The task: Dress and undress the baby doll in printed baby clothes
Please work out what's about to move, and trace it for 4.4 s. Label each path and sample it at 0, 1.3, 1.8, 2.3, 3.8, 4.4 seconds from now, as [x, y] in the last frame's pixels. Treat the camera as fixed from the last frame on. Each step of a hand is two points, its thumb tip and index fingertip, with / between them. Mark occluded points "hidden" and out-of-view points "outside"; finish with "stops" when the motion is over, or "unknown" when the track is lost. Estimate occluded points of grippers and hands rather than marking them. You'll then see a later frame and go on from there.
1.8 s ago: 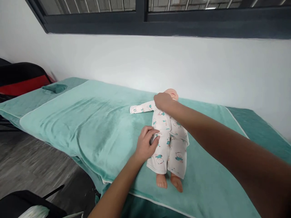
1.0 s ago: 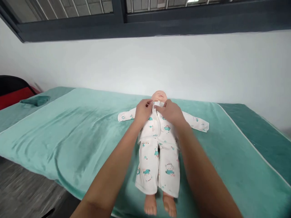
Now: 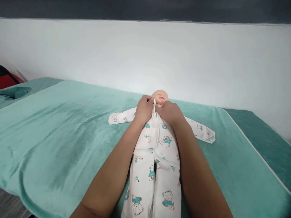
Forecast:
left hand: [152, 98]/[153, 101] [160, 103]/[160, 104] [162, 104]/[160, 103] [158, 108]/[159, 103] [161, 115]/[159, 116] [162, 117]/[158, 113]
right hand: [157, 107]/[161, 111] [161, 104]/[162, 106] [158, 110]/[160, 107] [157, 112]/[160, 103] [161, 116]/[162, 117] [155, 121]/[157, 118]

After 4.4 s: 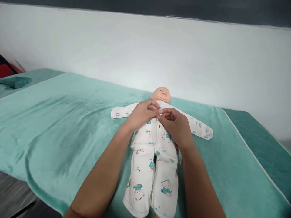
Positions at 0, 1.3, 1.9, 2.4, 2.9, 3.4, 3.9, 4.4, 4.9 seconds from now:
left hand: [164, 112]/[160, 109] [158, 126]/[156, 126] [160, 130]/[155, 132] [160, 129]/[158, 129] [162, 125]/[158, 125] [162, 127]/[157, 126] [159, 129]/[156, 125] [156, 128]/[156, 124] [151, 131]/[155, 126]
right hand: [158, 116]/[159, 113] [160, 128]/[163, 134] [161, 120]/[164, 128] [162, 120]/[165, 128] [161, 120]/[164, 129] [163, 119]/[164, 126] [161, 120]/[160, 125] stops

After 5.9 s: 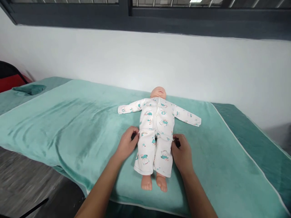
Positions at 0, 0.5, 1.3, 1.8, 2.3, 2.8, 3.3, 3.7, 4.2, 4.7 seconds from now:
left hand: [138, 134]/[139, 134] [138, 133]/[140, 129] [148, 134]/[153, 130] [132, 120]/[134, 116] [119, 110]/[120, 105] [114, 109]/[117, 105] [117, 115]/[119, 107] [122, 136]/[125, 129] [138, 170]/[140, 170] [128, 178]/[131, 179]
right hand: [173, 140]/[171, 138] [174, 138]/[173, 133] [167, 131]/[166, 132] [177, 129]/[174, 134] [194, 120]/[197, 119] [200, 115]/[201, 113] [198, 124]/[195, 115] [185, 143]/[187, 132] [156, 183]/[153, 174] [154, 186]/[150, 187]

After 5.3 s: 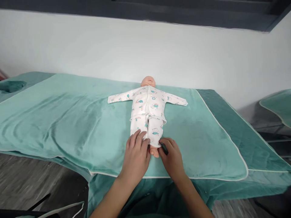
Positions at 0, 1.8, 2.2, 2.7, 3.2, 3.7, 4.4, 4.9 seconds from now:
white baby shirt with teal print: [148, 102] [149, 93] stops
white baby pants with teal print: [147, 130] [149, 123] [149, 121] stops
left hand: [147, 147]/[151, 141] [142, 98]/[140, 95] [137, 101]/[134, 96] [135, 108]/[136, 105] [134, 110]/[138, 103] [137, 111]/[144, 106] [152, 137]/[154, 131] [151, 132]/[152, 130]

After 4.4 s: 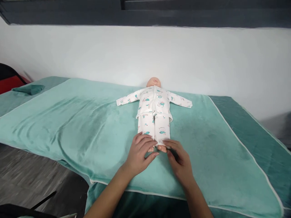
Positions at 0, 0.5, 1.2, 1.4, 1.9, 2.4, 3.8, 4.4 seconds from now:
cream printed baby garment: hidden hidden outside outside outside outside [205, 133] [205, 133]
left hand: [156, 151]/[158, 144] [155, 145]/[157, 142] [148, 150]/[155, 149] [148, 155]/[155, 155] [34, 214]/[33, 205] outside [144, 96]/[146, 94] [153, 89]/[156, 86]
right hand: [168, 150]/[163, 145] [169, 150]/[169, 150] stops

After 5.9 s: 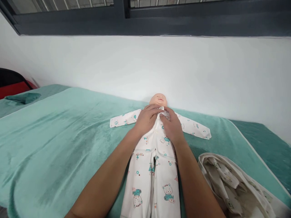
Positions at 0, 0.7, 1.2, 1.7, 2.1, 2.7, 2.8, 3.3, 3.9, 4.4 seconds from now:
left hand: [155, 113]/[165, 112] [156, 118]/[158, 119] [157, 118]/[156, 119] [157, 119]/[155, 120] [156, 118]/[156, 119] [155, 117]/[157, 120] [155, 117]/[158, 119] [158, 127]/[156, 131] [156, 132]/[154, 133] [156, 131]/[158, 133]
right hand: [163, 114]/[162, 107] [163, 125]/[159, 121] [161, 128]/[157, 119] [161, 127]/[157, 119] [162, 127]/[157, 118] [161, 127]/[154, 119] [160, 127]/[154, 119] [167, 122]/[160, 128] [159, 126]/[156, 134] [159, 127]/[156, 134]

